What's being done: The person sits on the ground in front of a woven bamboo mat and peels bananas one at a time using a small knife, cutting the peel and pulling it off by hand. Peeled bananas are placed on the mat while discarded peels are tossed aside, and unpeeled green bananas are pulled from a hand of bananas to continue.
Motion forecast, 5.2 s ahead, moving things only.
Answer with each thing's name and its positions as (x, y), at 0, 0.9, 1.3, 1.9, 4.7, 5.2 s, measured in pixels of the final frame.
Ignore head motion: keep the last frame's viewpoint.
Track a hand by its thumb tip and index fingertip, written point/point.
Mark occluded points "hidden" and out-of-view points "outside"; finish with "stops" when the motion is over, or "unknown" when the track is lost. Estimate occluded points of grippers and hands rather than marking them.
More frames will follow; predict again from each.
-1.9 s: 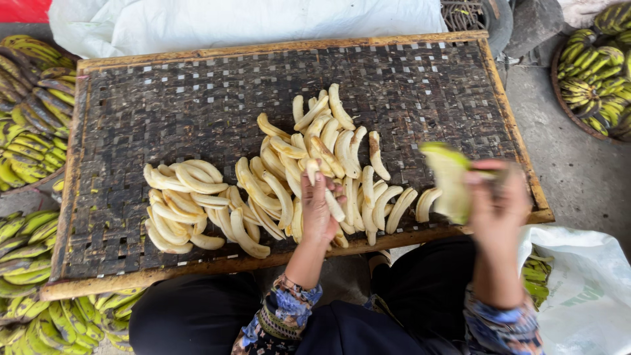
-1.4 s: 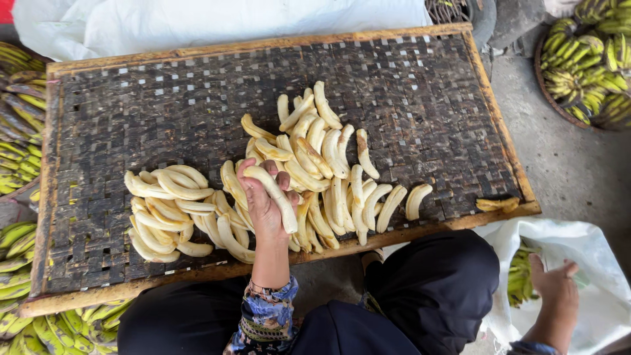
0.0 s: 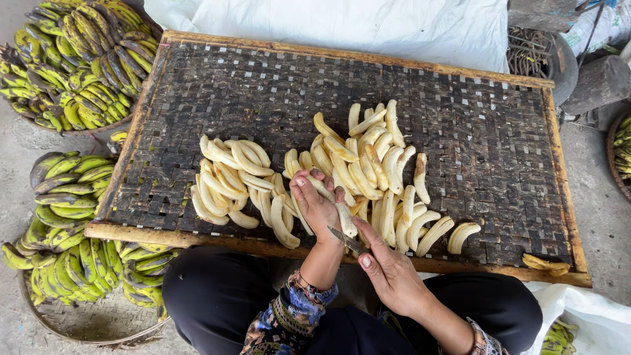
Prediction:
small knife: (348, 242) (348, 230) (352, 212) (354, 198) hidden hidden
long curved peeled banana: (333, 200) (351, 213) (367, 230) (369, 229) (172, 210) (172, 210)
left hand: (298, 179)/(307, 174) (319, 183)/(330, 179) (347, 188)/(359, 191) (360, 193)/(368, 194) (126, 209)/(141, 207) (117, 266)/(135, 253)
right hand: (362, 255)/(361, 217) (369, 245)/(367, 214) (378, 231)/(375, 203) (381, 221)/(375, 196) unknown

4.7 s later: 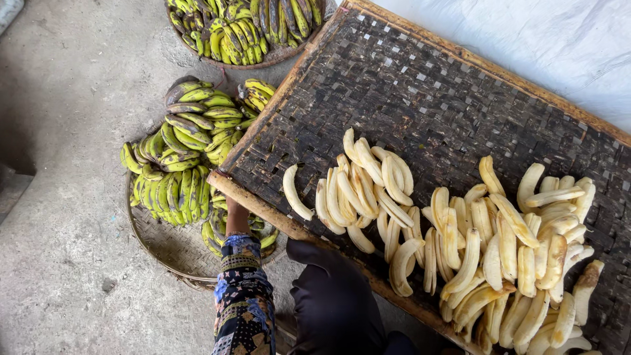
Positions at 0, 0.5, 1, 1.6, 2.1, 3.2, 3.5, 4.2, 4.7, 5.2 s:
small knife: hidden hidden outside outside outside outside outside (588, 310) (574, 307) outside
small bunch of green bananas: hidden (240, 215) (177, 272) outside outside outside stops
short banana: hidden hidden hidden hidden hidden outside (606, 303) (562, 310) (555, 311) (550, 294)
left hand: (236, 157)/(246, 158) (211, 207)/(226, 200) (175, 245)/(168, 236) outside (598, 297)/(613, 308) outside (598, 295)/(610, 296) (569, 324)/(573, 295) (548, 318)/(574, 296) (556, 307)/(569, 280)

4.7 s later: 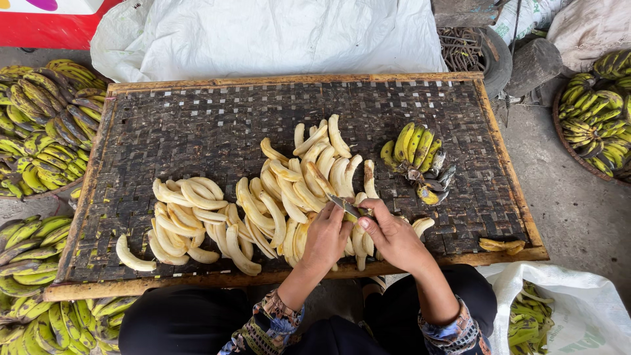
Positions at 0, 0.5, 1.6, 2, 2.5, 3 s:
small knife: (346, 206) (409, 179) (362, 211) (389, 197) (492, 204) hidden
short banana: (349, 216) (325, 209) (333, 219) (340, 215) (336, 215) (321, 217)
yellow-green banana peel: hidden (377, 189) (344, 213) (356, 209) (445, 205) hidden
left hand: (351, 223)/(349, 199) (336, 214)/(326, 192) (331, 209)/(336, 195) (342, 214)/(342, 195) (327, 205)/(332, 188) (304, 194)/(316, 191)
right hand: (362, 220)/(362, 209) (418, 184)/(404, 188) (350, 220)/(355, 213) (370, 206)/(374, 203) (471, 203)/(478, 194) (602, 315)/(616, 335)

